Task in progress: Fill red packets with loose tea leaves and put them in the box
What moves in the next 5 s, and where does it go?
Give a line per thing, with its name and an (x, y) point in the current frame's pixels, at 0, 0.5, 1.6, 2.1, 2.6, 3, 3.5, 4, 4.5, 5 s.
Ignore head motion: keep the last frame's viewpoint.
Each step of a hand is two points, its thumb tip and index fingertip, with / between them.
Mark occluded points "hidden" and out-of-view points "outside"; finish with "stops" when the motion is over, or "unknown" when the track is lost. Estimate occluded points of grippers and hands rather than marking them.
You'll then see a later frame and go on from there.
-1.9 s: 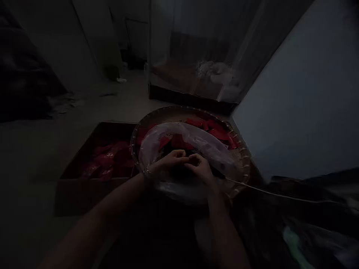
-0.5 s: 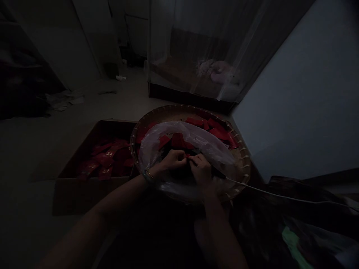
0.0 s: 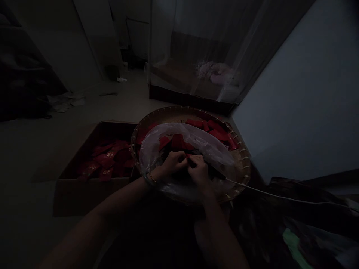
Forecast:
red foil tea packet: (187, 158) (187, 158) (188, 151) (189, 154) (186, 155) (180, 146) stops
left hand: (185, 160)/(184, 162) (186, 160)/(184, 162) (179, 145)/(180, 142) (185, 161)/(191, 144) (179, 158)/(184, 149) (176, 153)/(178, 142) (176, 153)/(178, 143) (176, 155)/(177, 145) stops
right hand: (187, 162)/(184, 157) (188, 162)/(183, 160) (191, 157)/(189, 155) (197, 153)/(190, 151) unknown

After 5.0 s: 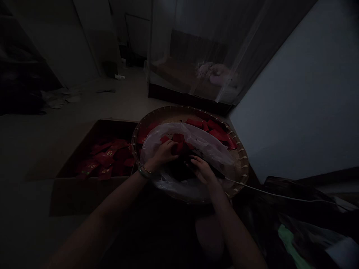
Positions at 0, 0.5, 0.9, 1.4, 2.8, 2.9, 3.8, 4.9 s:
left hand: (178, 155)/(179, 146) (178, 157)/(180, 148) (179, 159)/(182, 150) (180, 160)/(181, 150) (180, 162)/(182, 153) (180, 162)/(182, 153) (181, 160)/(181, 150) (182, 164)/(183, 152)
right hand: (191, 161)/(189, 157) (194, 162)/(196, 154) (195, 155)/(196, 149) (190, 155)/(187, 148) (189, 155)/(184, 151) (189, 153)/(184, 150) (183, 159)/(187, 144) (191, 152)/(190, 153)

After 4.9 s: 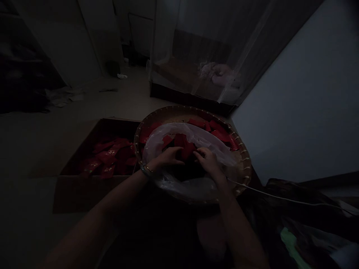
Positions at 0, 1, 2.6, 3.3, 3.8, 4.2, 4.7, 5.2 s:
red foil tea packet: (187, 152) (188, 157) (191, 159) (186, 150) (188, 153) (187, 154) (188, 154) (187, 161)
left hand: (184, 165)/(185, 152) (187, 168)/(189, 161) (183, 169)/(188, 161) (184, 162)/(186, 153) (186, 165)/(189, 157) (187, 166)/(187, 162) (186, 170)/(185, 164) (191, 152)/(187, 155)
right hand: (194, 152)/(193, 154) (191, 154)/(193, 156) (193, 162)/(191, 158) (205, 158)/(202, 158) (189, 154)/(190, 156) (190, 152)/(193, 159) (194, 148)/(196, 146) (192, 152)/(193, 154)

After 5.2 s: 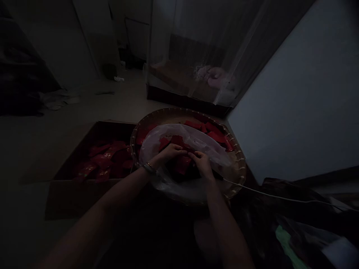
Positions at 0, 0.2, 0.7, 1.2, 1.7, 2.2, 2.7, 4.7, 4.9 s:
red foil tea packet: (183, 163) (182, 163) (184, 154) (185, 154) (189, 169) (192, 169) (191, 169) hidden hidden
red foil tea packet: hidden hidden hidden hidden hidden hidden hidden (180, 145) (182, 152)
black corded heat sealer: (215, 174) (215, 174) (200, 160) (204, 163) (202, 164) (206, 163) (206, 164) (219, 179) (219, 179)
left hand: (187, 153)/(183, 156) (186, 151)/(183, 156) (186, 164)/(185, 162) (186, 166)/(185, 165) (191, 175)/(190, 174) (189, 178)/(189, 177) (189, 177)/(188, 176) (175, 144)/(175, 141) (178, 152)/(177, 147)
right hand: (188, 153)/(189, 156) (189, 152)/(190, 158) (194, 160)/(193, 155) (202, 167)/(200, 159) (196, 166)/(195, 159) (201, 165)/(200, 159) (200, 165)/(199, 160) unknown

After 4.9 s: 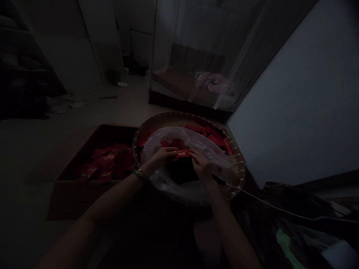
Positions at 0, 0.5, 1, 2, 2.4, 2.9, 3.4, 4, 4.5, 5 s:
red foil tea packet: (183, 154) (183, 155) (184, 160) (187, 160) (187, 162) (186, 165) (178, 160) (173, 159) stops
left hand: (178, 153)/(178, 149) (181, 162)/(173, 146) (178, 161)/(178, 157) (178, 162)/(182, 158) (176, 160)/(181, 157) (181, 170)/(188, 159) (175, 167)/(179, 158) (173, 164)/(177, 154) stops
right hand: (193, 157)/(189, 152) (193, 157)/(194, 150) (191, 163)/(191, 154) (192, 162)/(191, 162) (193, 162)/(192, 161) (190, 159)/(180, 163) (197, 165)/(191, 167) (182, 184)/(179, 169) (175, 182)/(173, 167) (186, 166)/(185, 163)

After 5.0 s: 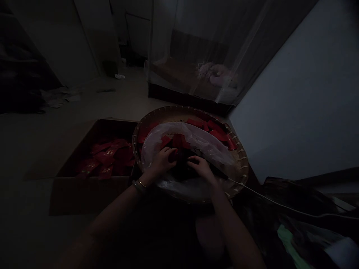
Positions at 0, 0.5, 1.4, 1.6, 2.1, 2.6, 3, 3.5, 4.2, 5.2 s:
red foil tea packet: (173, 155) (175, 156) (178, 158) (179, 158) (178, 157) (178, 158) (178, 158) (179, 158) (184, 155) (183, 165)
left hand: (174, 161)/(177, 149) (175, 162)/(179, 151) (177, 164)/(181, 153) (176, 164)/(180, 154) (176, 165)/(180, 154) (177, 165)/(181, 153) (177, 165)/(181, 153) (177, 165)/(181, 153) (180, 166)/(180, 152) (184, 168)/(186, 167)
right hand: (187, 163)/(187, 160) (192, 165)/(192, 154) (188, 161)/(185, 154) (187, 161)/(183, 152) (188, 157)/(184, 150) (187, 158)/(185, 150) (182, 162)/(181, 162) (186, 158)/(183, 156) (191, 155)/(187, 155) (185, 163)/(184, 165)

